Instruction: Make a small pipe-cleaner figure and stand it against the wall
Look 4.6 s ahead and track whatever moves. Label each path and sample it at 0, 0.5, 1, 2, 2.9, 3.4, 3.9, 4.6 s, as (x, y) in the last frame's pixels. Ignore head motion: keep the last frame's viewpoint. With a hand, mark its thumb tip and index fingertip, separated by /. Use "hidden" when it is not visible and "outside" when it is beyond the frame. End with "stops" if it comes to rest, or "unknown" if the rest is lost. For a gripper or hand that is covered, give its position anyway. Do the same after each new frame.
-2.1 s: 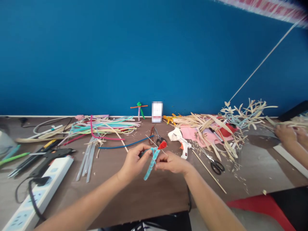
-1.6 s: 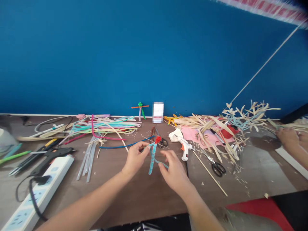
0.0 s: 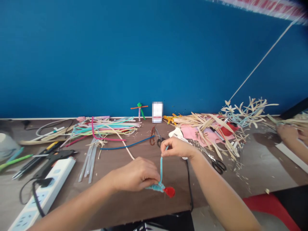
light-blue pipe-cleaner figure with red head: (158, 188) (156, 163) (150, 153) (150, 158) (159, 186) (154, 163) (152, 158) (156, 157)
left hand: (158, 181)/(160, 188) (154, 157)/(155, 158) (148, 147)/(148, 148) (150, 151)/(152, 151) (161, 175)/(164, 180) (153, 155)/(153, 157) (151, 149)/(149, 151) (151, 151)/(151, 153)
right hand: (161, 155)/(164, 155) (164, 158)/(167, 160) (156, 167)/(155, 161) (157, 162)/(158, 169) (161, 154)/(166, 156) (156, 168)/(160, 173) (161, 167)/(158, 162) (154, 169)/(154, 163)

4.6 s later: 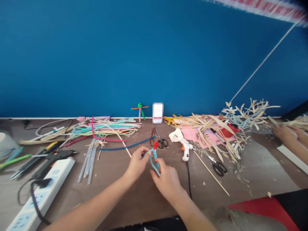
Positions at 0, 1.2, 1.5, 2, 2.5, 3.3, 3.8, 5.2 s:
light-blue pipe-cleaner figure with red head: (155, 158) (155, 184) (151, 167) (148, 163) (151, 158) (151, 162) (150, 173) (151, 163)
left hand: (151, 152)/(151, 154) (155, 179)/(156, 184) (149, 161)/(151, 161) (151, 153)/(150, 156) (148, 151)/(148, 153) (149, 154)/(150, 156) (152, 166)/(155, 168) (149, 157)/(150, 159)
right hand: (154, 171)/(154, 165) (159, 156)/(161, 157) (159, 160)/(162, 163) (155, 170)/(156, 173) (159, 171)/(154, 170) (153, 175)/(155, 172) (165, 156)/(165, 160) (153, 177)/(149, 174)

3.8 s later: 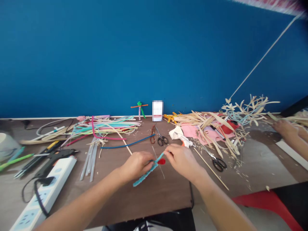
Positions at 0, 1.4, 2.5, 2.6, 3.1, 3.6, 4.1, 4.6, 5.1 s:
light-blue pipe-cleaner figure with red head: (151, 169) (152, 160) (153, 171) (155, 173) (156, 187) (159, 179) (156, 166) (155, 159) (155, 160)
left hand: (153, 163)/(155, 164) (150, 155)/(151, 157) (154, 165)/(156, 165) (154, 169)/(156, 172) (157, 179)/(163, 183) (163, 170)/(165, 171) (155, 157)/(156, 156) (152, 154)/(153, 154) (153, 155)/(154, 155)
right hand: (166, 153)/(166, 157) (154, 173)/(150, 171) (165, 151)/(164, 153) (162, 154)/(162, 157) (166, 161)/(166, 163) (170, 163)/(168, 165) (155, 167)/(156, 171) (153, 175)/(150, 169) (155, 168)/(155, 172)

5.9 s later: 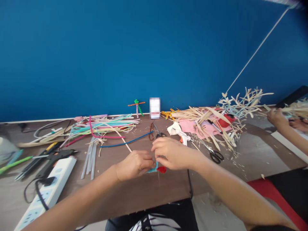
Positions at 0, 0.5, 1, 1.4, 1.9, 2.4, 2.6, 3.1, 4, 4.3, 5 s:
light-blue pipe-cleaner figure with red head: (154, 169) (153, 168) (157, 174) (152, 154) (157, 148) (154, 153) (156, 154) (161, 155) (155, 153) (157, 147) (157, 146)
left hand: (152, 167)/(152, 170) (154, 172)/(155, 169) (158, 175)/(160, 178) (154, 148)/(154, 150) (155, 148)/(156, 149) (150, 152)/(151, 154) (152, 152)/(151, 152) (157, 156)/(160, 159) (156, 145)/(157, 145) (158, 145)/(158, 144) (154, 148)/(158, 145)
right hand: (159, 158)/(160, 161) (159, 158)/(157, 161) (161, 159)/(162, 160) (159, 151)/(159, 154) (159, 152)/(156, 157) (158, 152)/(159, 154) (158, 151)/(158, 153) (165, 150)/(166, 151) (160, 146)/(159, 149) (161, 147)/(159, 150) (157, 150)/(155, 147)

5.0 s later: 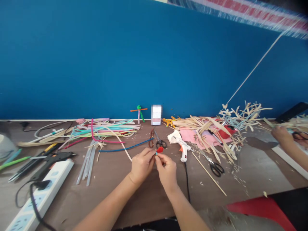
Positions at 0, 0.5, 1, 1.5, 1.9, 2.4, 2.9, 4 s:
light-blue pipe-cleaner figure with red head: (157, 155) (156, 159) (155, 158) (154, 161) (153, 168) (155, 168) (155, 161) (155, 170)
left hand: (154, 156)/(158, 153) (156, 153)/(157, 154) (154, 155)/(158, 156) (154, 156)/(157, 158) (153, 156)/(153, 158) (153, 157)/(153, 157) (154, 159)/(153, 159) (155, 160)/(156, 161)
right hand: (157, 158)/(155, 155) (156, 158)/(155, 154) (155, 157)/(156, 155) (156, 157)/(156, 157) (155, 158)/(157, 158) (157, 158)/(155, 159) (157, 164)/(153, 160) (156, 160)/(155, 163)

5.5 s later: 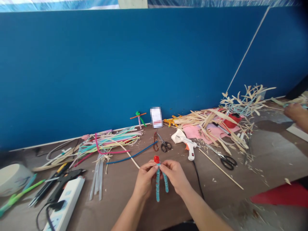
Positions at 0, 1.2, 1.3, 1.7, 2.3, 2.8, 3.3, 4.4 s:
light-blue pipe-cleaner figure with red head: (159, 175) (160, 167) (160, 169) (157, 165) (160, 162) stops
left hand: (159, 166)/(160, 168) (162, 168)/(163, 161) (160, 164)/(163, 161) (156, 158)/(158, 158) (160, 153)/(163, 155) (135, 158)/(138, 157) (130, 153)/(132, 151) (134, 158)/(138, 155)
right hand: (158, 164)/(158, 169) (160, 163)/(159, 160) (159, 163)/(159, 161) (160, 166)/(161, 174) (167, 180)/(166, 175) (167, 180)/(168, 186) stops

